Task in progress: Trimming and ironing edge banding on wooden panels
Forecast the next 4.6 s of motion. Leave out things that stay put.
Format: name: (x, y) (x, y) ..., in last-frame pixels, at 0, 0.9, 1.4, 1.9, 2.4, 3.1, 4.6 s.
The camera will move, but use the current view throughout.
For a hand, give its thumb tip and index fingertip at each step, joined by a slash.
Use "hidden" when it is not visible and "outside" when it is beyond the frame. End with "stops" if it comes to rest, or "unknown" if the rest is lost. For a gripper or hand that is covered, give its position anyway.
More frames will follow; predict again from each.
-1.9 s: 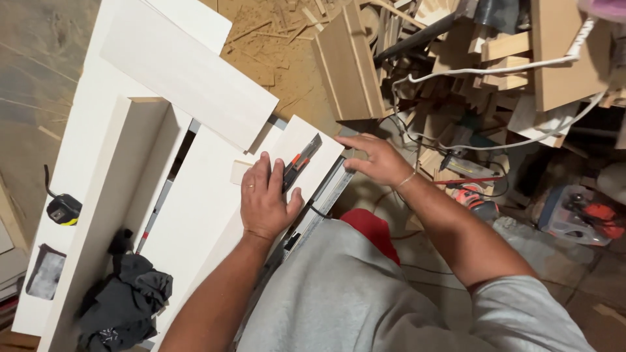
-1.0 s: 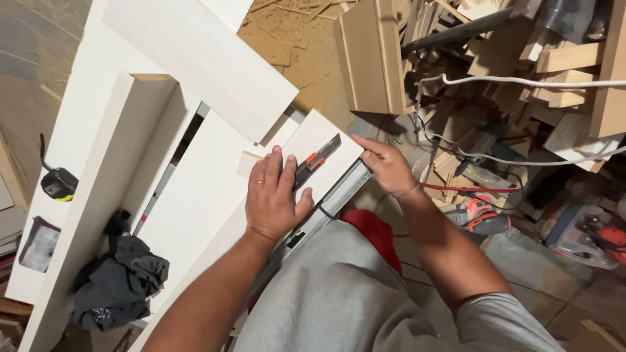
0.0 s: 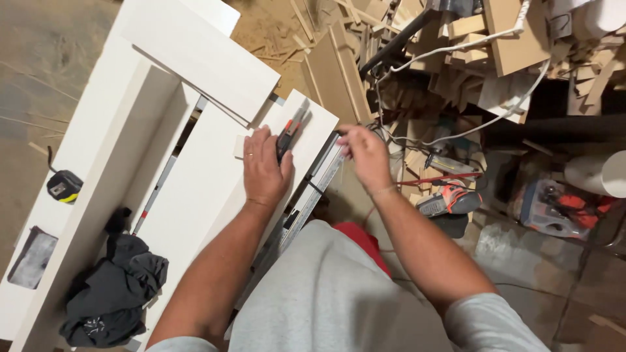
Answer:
black and orange utility knife: (291, 130) (369, 129) (363, 121) (363, 126) (363, 150) (354, 160) (382, 141)
left hand: (291, 151)/(277, 137) (309, 167)/(299, 142) (306, 163)/(299, 141) (304, 162)/(298, 141) stops
right hand: (353, 131)/(342, 128) (356, 122)/(352, 121) (351, 111)/(347, 113) (350, 117)/(345, 114) (347, 119)/(342, 125) (341, 130)/(334, 130) (363, 110)/(365, 120)

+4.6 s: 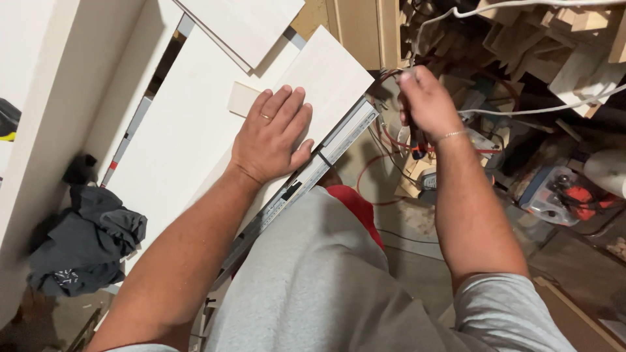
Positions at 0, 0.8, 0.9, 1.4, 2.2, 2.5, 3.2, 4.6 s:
black and orange utility knife: (414, 117) (399, 90) (398, 89) (397, 90) (395, 91) (393, 93) (406, 131) (389, 123)
left hand: (310, 139)/(310, 108) (310, 138)/(309, 106) (310, 139)/(310, 106) (311, 139)/(309, 105) (310, 138)/(309, 104) (310, 138)/(308, 105) (313, 137)/(307, 104) (222, 230)/(210, 208)
right hand: (403, 75)/(401, 88) (389, 75)/(392, 87) (389, 74)/(393, 86) (388, 75)/(390, 85) (385, 76)/(392, 90) (382, 77)/(387, 90) (412, 97)/(399, 99) (382, 84)/(381, 97)

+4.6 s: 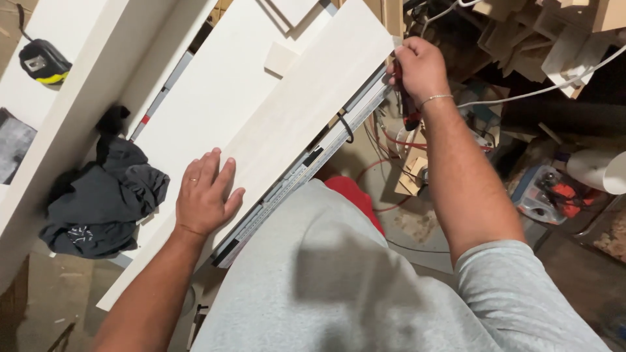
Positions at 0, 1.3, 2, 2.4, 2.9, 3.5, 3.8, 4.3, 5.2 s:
black and orange utility knife: (403, 86) (390, 102) (361, 132) (343, 154) (317, 179) (298, 199) (287, 212) (264, 237) (232, 266)
left hand: (241, 186)/(232, 162) (235, 189)/(225, 163) (236, 188)/(227, 163) (237, 190)/(227, 165) (236, 189)/(226, 164) (236, 188)/(225, 161) (235, 188)/(225, 162) (233, 185)/(223, 161) (230, 180)/(223, 181)
right hand: (398, 50)/(397, 59) (379, 68)/(377, 76) (350, 97)/(350, 106) (333, 122)/(334, 133) (307, 149)/(306, 159) (288, 171)/(287, 182) (276, 183)/(273, 194) (256, 207)/(254, 220) (223, 238)/(219, 252)

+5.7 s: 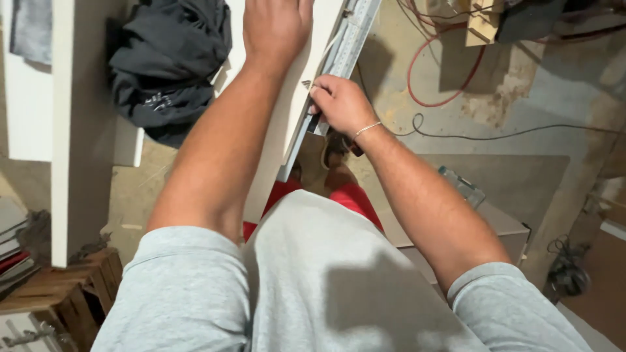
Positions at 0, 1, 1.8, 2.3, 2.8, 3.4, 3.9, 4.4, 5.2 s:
black and orange utility knife: (334, 120) (328, 143) (297, 194) (286, 219) (292, 251) (409, 224) (441, 199) (463, 55) outside
right hand: (315, 92)/(319, 105) (310, 117)/(311, 131) (283, 178)/(286, 188) (271, 208)/(270, 211) (278, 243)/(273, 235) (404, 207)/(398, 210) (414, 175)/(411, 180) (451, 28)/(444, 39) outside

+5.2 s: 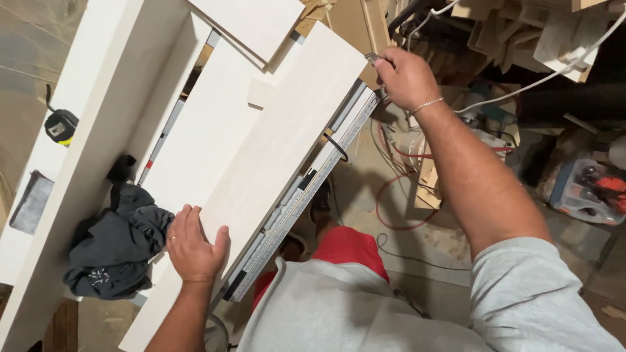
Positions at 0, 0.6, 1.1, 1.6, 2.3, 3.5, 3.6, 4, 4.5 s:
black and orange utility knife: (389, 82) (388, 83) (389, 95) (386, 103) (376, 116) (327, 178) (325, 184) (273, 246) (284, 241)
left hand: (221, 227)/(195, 208) (221, 227)/(196, 209) (221, 227)/(197, 209) (223, 228)/(198, 209) (226, 226)/(198, 208) (225, 226)/(196, 209) (226, 225)/(196, 209) (225, 227)/(194, 209) (204, 270)/(184, 245)
right hand: (378, 62)/(380, 74) (374, 61)/(377, 72) (370, 63)/(373, 77) (367, 73)/(367, 85) (353, 92)/(353, 97) (304, 160)/(306, 162) (302, 160)/(302, 164) (257, 233)/(258, 233) (260, 223)/(262, 219)

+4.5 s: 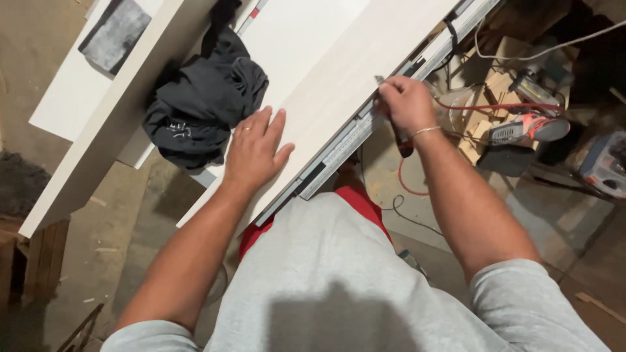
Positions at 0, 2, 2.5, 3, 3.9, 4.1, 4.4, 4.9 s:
black and orange utility knife: (395, 119) (251, 251) (243, 261) (273, 300) (423, 320) (430, 271) (431, 197) (434, 64)
right hand: (374, 94)/(372, 95) (244, 234)/(246, 240) (231, 248)/(233, 244) (255, 266)/(254, 264) (408, 319)/(402, 312) (419, 269)/(421, 266) (420, 202)/(415, 183) (438, 83)/(396, 59)

